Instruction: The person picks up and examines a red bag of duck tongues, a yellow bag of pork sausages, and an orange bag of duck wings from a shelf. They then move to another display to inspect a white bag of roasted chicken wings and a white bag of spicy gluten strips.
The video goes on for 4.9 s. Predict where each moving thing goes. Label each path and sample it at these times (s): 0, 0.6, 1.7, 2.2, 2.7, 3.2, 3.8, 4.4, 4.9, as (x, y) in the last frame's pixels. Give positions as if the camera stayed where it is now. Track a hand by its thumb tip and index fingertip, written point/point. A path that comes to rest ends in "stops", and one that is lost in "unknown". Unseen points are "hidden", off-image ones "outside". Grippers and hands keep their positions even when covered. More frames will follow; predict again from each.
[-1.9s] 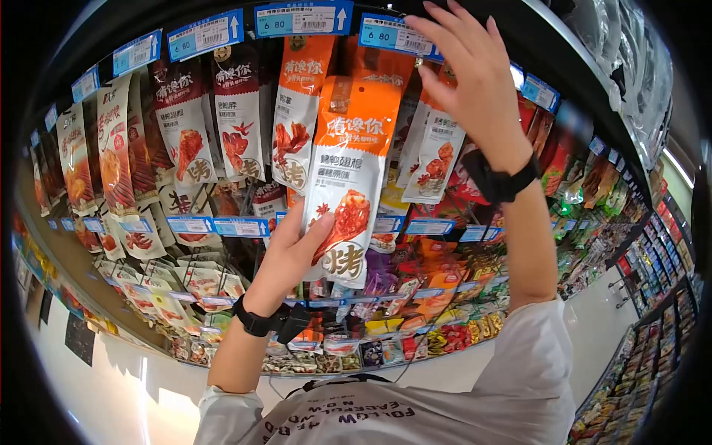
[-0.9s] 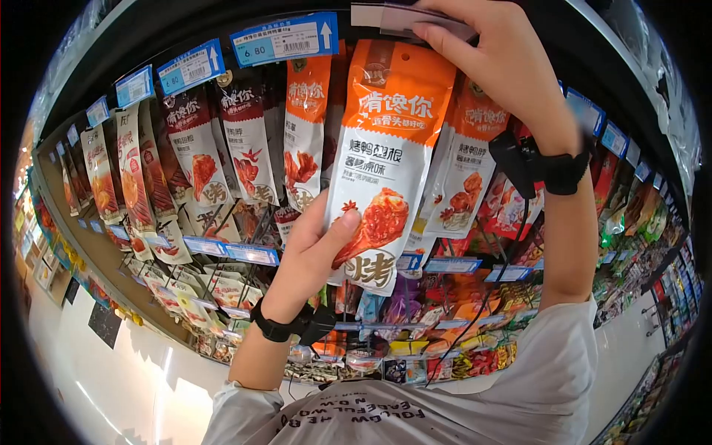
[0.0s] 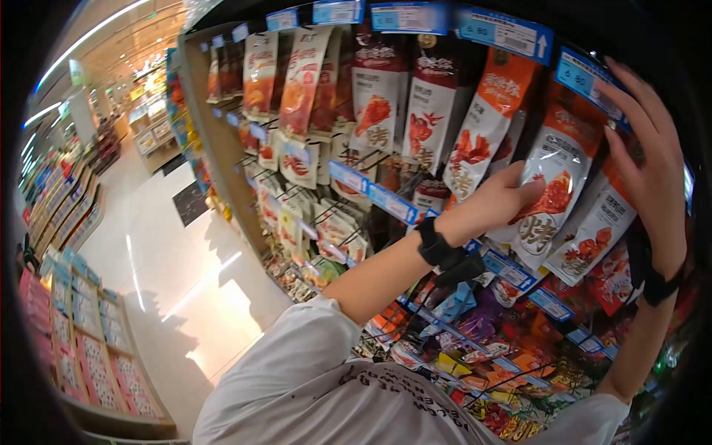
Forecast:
white roasted chicken wing bag: (303, 83) (303, 83) (303, 83) (300, 82) (301, 81) (268, 87) (267, 204) (292, 402) outside
left hand: (542, 184)/(543, 186) (536, 197)/(522, 194) (253, 113)/(261, 100) (258, 136)/(266, 105) (253, 145)/(258, 113) (220, 151)/(225, 123) (242, 231)/(262, 219) (265, 381)/(286, 380) outside
right hand: (626, 124)/(610, 87) (482, 326)/(481, 314) (290, 220)/(292, 208) (285, 107)/(302, 103) (302, 83)/(304, 97) (262, 93)/(271, 104) (253, 230)/(261, 235) (252, 411)/(278, 422) outside

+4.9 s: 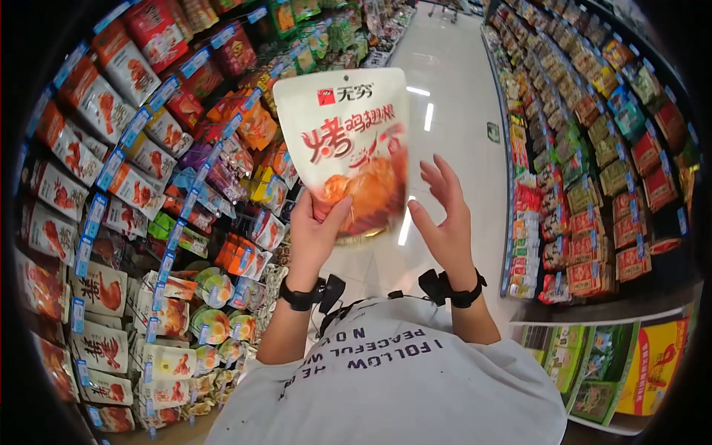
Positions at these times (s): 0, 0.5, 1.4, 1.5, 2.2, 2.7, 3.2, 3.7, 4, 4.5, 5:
white roasted chicken wing bag: (348, 154) (476, 179) (414, 180) (400, 183) (328, 218) (260, 212) (135, 332) (83, 366) (52, 331) hidden hidden
left hand: (349, 203)/(337, 180) (426, 216)/(407, 169) (381, 232)/(381, 221) (362, 229)/(367, 225) (288, 267)/(302, 256) (275, 287)/(236, 266) (203, 349)/(187, 345) (108, 394)/(106, 384) (71, 367)/(71, 361) (50, 342)/(48, 331) unknown
right hand: (405, 205)/(432, 159) (492, 190)/(477, 176) (439, 189)/(426, 180) (425, 191)/(411, 184) (355, 204)/(339, 201) (282, 227)/(276, 217) (199, 362)/(179, 355) (90, 324)/(80, 329) unknown

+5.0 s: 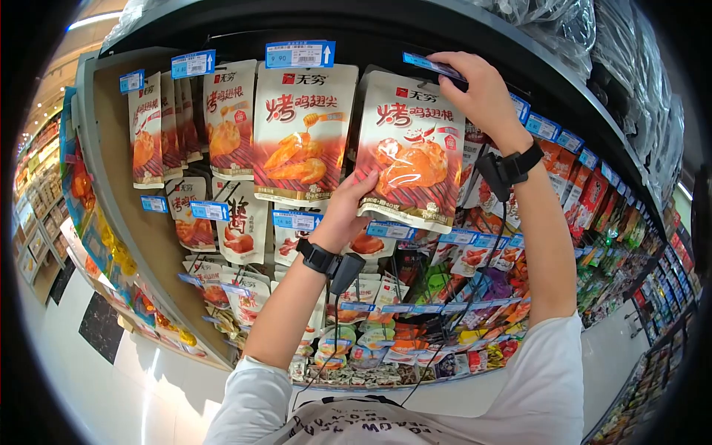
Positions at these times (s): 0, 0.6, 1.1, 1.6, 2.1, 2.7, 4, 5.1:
white roasted chicken wing bag: (412, 150) (404, 155) (393, 170) (401, 148) (401, 148) (401, 148) hidden hidden
left hand: (371, 172)/(380, 167) (372, 170)/(376, 163) (362, 216)/(353, 195) (264, 400)/(266, 387) outside (100, 426)/(100, 421) (46, 270)/(48, 269) (61, 226)/(65, 218)
right hand: (448, 79)/(438, 58) (414, 148)/(411, 132) (395, 147)/(390, 120) (386, 263)/(376, 236) outside (141, 418)/(140, 415) (61, 243)/(64, 222) (59, 228)/(63, 237)

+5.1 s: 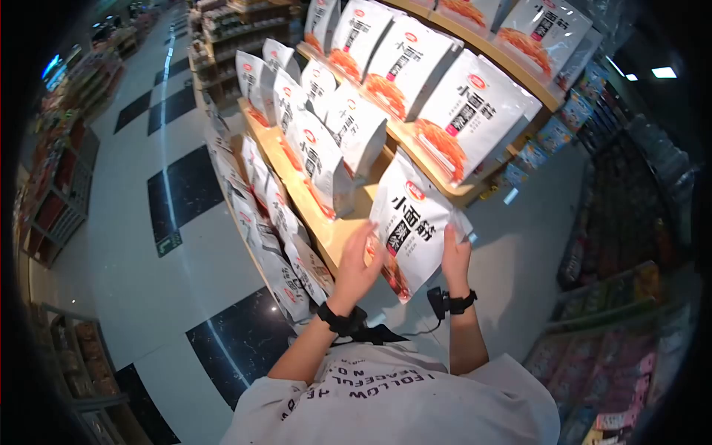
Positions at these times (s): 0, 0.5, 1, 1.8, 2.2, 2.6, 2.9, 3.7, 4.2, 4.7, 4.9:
white spicy gluten strip bag: (414, 226) (448, 256) (488, 274) (462, 286) (467, 298) (465, 302) (461, 301) (439, 301) stops
left hand: (383, 250)/(373, 223) (389, 297)/(383, 265) (460, 322)/(455, 301) (458, 318)/(451, 299) (456, 330)/(446, 311) (452, 336)/(442, 316) (449, 336)/(440, 316) (436, 331)/(432, 323) (441, 333)/(435, 323) (441, 326)/(434, 320) (440, 323)/(434, 317)
right hand: (450, 224)/(447, 232) (517, 233)/(501, 228) (565, 266)/(547, 263) (539, 244)/(557, 226) (522, 250)/(516, 256) (520, 252)/(513, 259) (519, 258)/(513, 254) (504, 274)/(493, 276) (498, 270)/(486, 271) (505, 284)/(493, 282) (508, 295)/(490, 291)

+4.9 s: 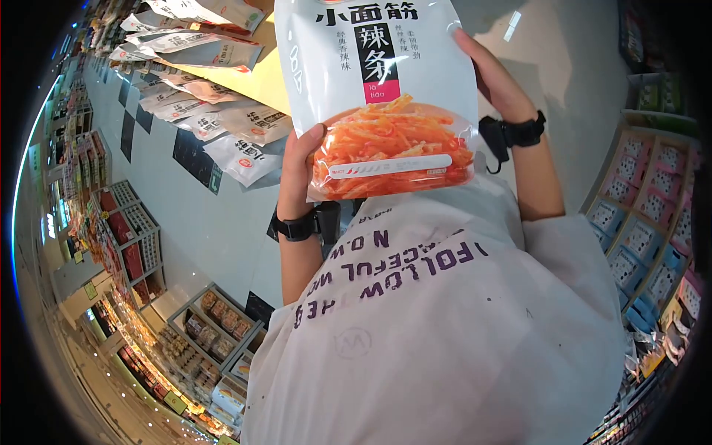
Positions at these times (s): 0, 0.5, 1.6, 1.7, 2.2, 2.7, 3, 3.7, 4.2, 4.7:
white spicy gluten strip bag: (380, 80) (345, 61) (318, 110) (313, 129) (309, 145) (248, 141) (249, 118) (253, 131) (251, 130) (266, 123)
left hand: (313, 128)/(336, 116) (277, 126)/(303, 108) (279, 164)/(300, 137) (277, 179)/(291, 142) (259, 166)/(293, 158) (201, 173)/(230, 155) (181, 177)/(202, 156) (186, 196)/(208, 168) (198, 197)/(210, 169) (214, 202)/(208, 164)
right hand: (457, 32)/(433, 39) (447, 44)/(389, 45) (342, 111)/(340, 86) (337, 132)/(333, 100) (308, 156)/(305, 125) (256, 156)/(259, 115) (277, 83)/(290, 73) (255, 134)/(267, 112) (252, 138)/(262, 110) (271, 152)/(283, 104)

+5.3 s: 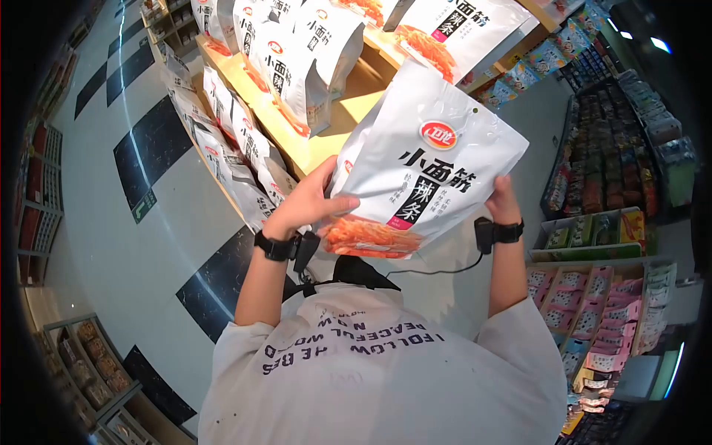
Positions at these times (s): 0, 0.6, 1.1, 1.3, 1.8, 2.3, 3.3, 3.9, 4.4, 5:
white spicy gluten strip bag: (417, 167) (412, 99) (387, 97) (386, 96) (386, 97) (396, 90) (396, 90) (396, 90) (396, 90) hidden
white spicy gluten strip bag: (212, 22) (212, 22) (212, 22) (212, 22) (212, 22) (212, 22) (212, 22) (214, 17) (202, 6) outside
left hand: (358, 204)/(355, 161) (388, 133)/(361, 114) (390, 124)/(364, 112) (385, 110)/(362, 101) (351, 157)/(342, 135) (123, 287)/(130, 263) (91, 115)/(100, 116) (102, 70)/(108, 72) (131, 29)/(136, 33) outside
right hand: (492, 176)/(479, 149) (453, 88)/(441, 98) (437, 97)/(417, 98) (432, 100)/(418, 98) (411, 136)/(428, 124) (190, 223)/(179, 194) (132, 40)/(138, 31) outside outside unknown

